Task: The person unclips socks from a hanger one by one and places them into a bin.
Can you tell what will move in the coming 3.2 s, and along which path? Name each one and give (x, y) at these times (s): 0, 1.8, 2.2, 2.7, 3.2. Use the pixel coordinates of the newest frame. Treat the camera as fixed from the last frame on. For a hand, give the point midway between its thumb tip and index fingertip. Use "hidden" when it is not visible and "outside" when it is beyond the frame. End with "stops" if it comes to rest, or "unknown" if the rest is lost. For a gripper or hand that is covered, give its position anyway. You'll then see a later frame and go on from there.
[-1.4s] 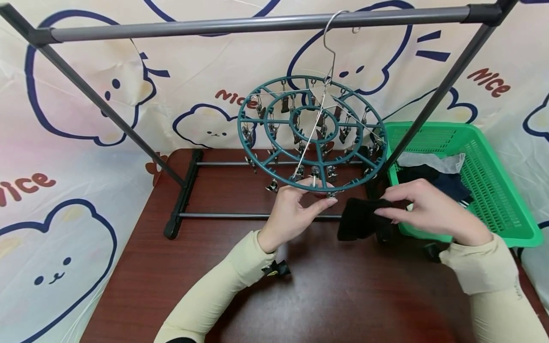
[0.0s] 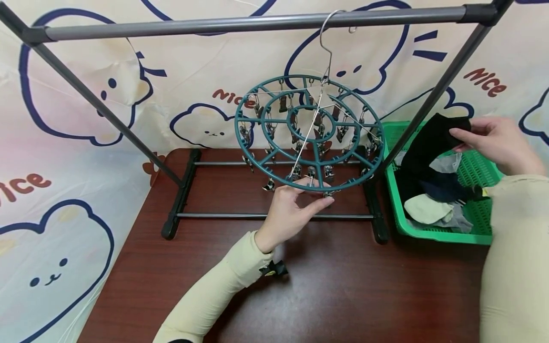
black sock: (431, 143) (431, 153) stops
right hand: (448, 138) (458, 146) (450, 154) (447, 162) (440, 170)

